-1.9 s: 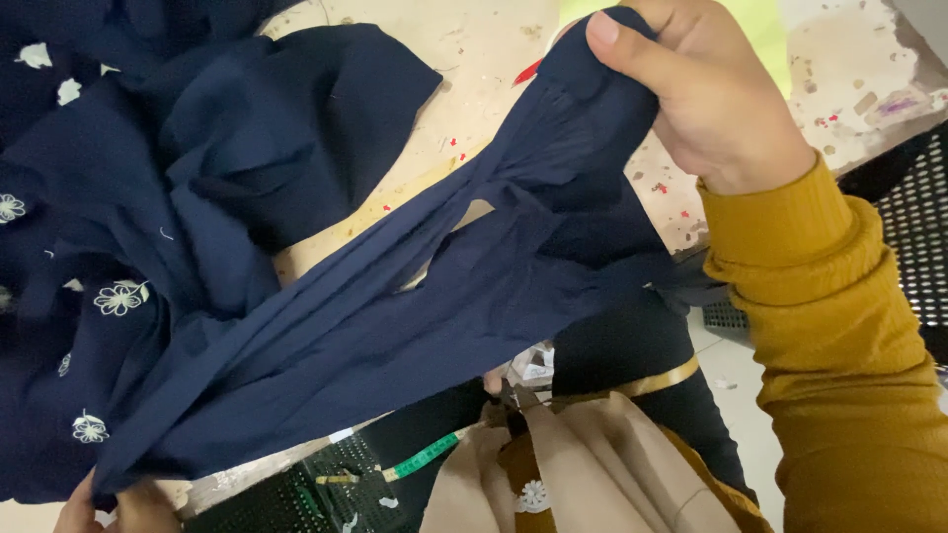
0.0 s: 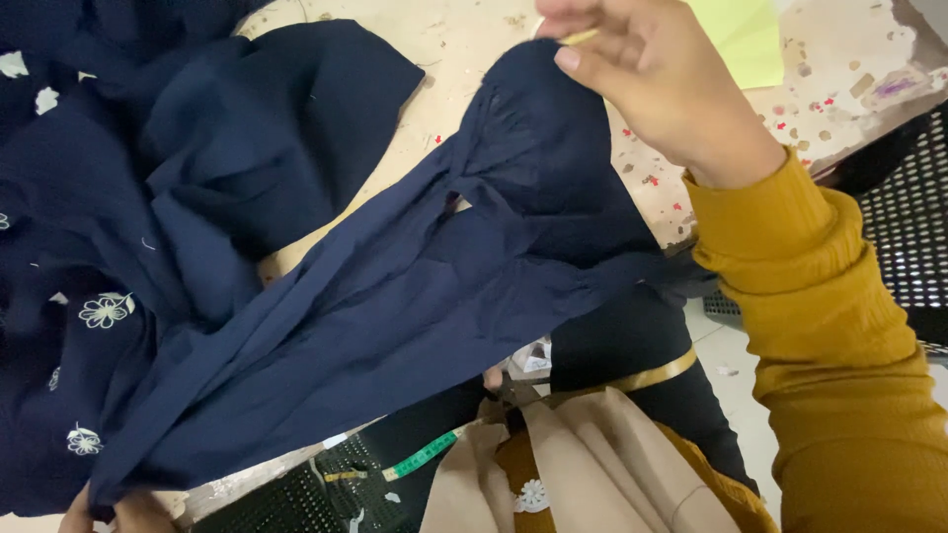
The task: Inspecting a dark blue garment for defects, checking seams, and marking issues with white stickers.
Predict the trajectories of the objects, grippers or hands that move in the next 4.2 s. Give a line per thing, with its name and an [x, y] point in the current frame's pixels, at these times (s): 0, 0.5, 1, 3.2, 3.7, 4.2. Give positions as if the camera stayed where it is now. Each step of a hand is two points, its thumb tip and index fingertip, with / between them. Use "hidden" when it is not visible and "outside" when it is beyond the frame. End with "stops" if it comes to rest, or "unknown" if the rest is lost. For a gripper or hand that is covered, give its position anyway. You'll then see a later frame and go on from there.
dark blue garment with white embroidered flowers: hidden hidden [234, 264] [224, 270] [224, 270] [220, 286]
right hand: [562, 55]/[546, 10] [615, 260]/[574, 221] [604, 283]/[537, 184] [597, 81]/[568, 58] [596, 118]/[565, 56] [650, 180]/[622, 192]

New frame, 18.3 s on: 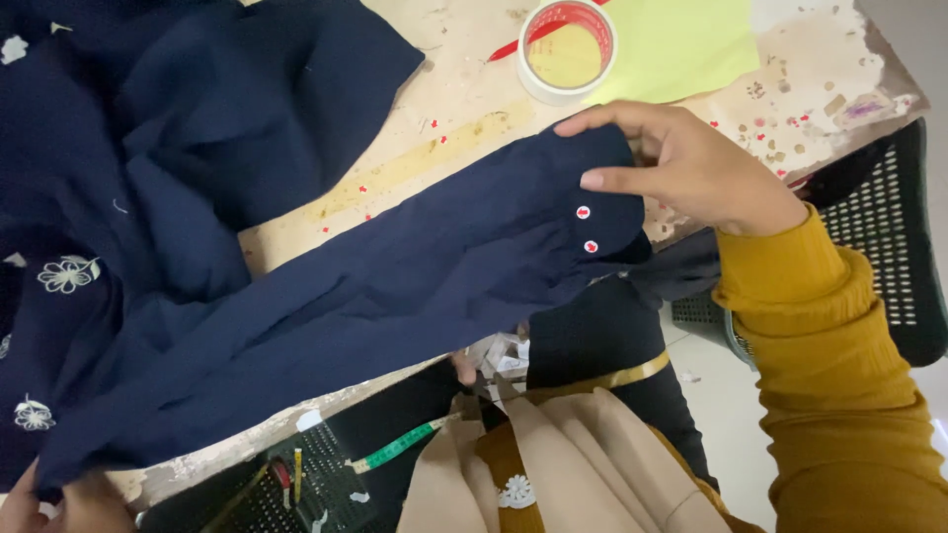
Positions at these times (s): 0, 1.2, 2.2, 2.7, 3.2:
dark blue garment with white embroidered flowers: [200, 266] [200, 267] [210, 254] [218, 247] [191, 268]
right hand: [582, 179]/[560, 128] [602, 281]/[622, 267] [649, 256]/[663, 248] [678, 263]/[700, 223] [670, 230]/[695, 224]

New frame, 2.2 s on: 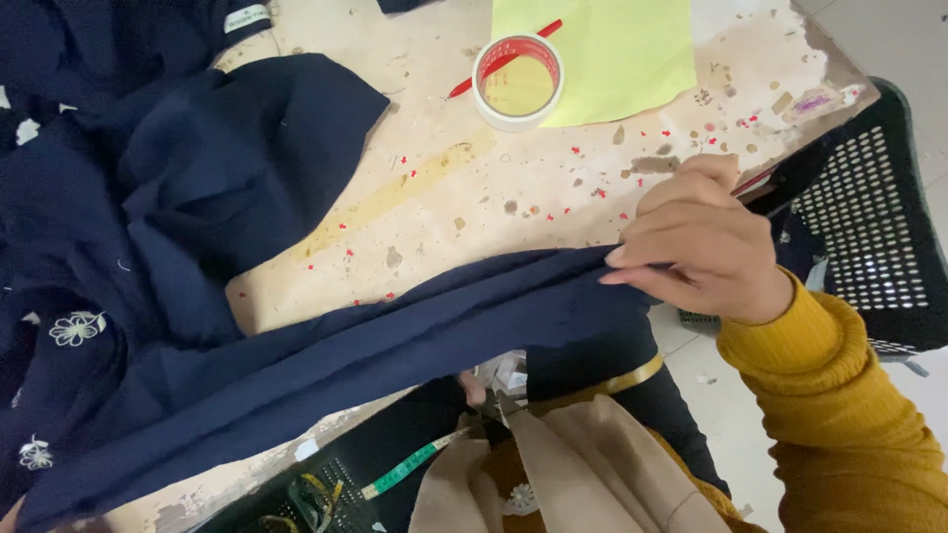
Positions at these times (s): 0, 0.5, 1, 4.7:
dark blue garment with white embroidered flowers: [193, 303] [200, 296] [189, 315] [268, 359]
right hand: [604, 271]/[615, 262] [635, 275]/[647, 237] [627, 244]/[645, 236] [333, 66]/[315, 47]

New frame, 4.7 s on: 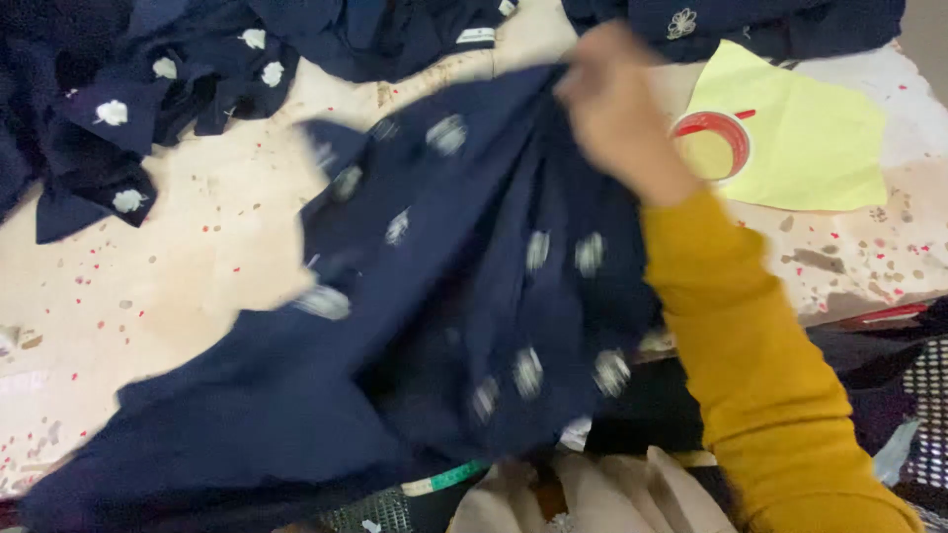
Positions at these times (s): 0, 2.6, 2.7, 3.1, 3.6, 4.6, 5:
dark blue garment with white embroidered flowers: [415, 311] [462, 224] [489, 240] [483, 252] [486, 236] [602, 224] [596, 215]
right hand: [576, 87]/[566, 69] [921, 234]/[908, 207] [889, 262]/[864, 245] [589, 411]/[556, 410] [353, 476]/[346, 496] [807, 274]/[820, 244] [775, 264]/[798, 218]

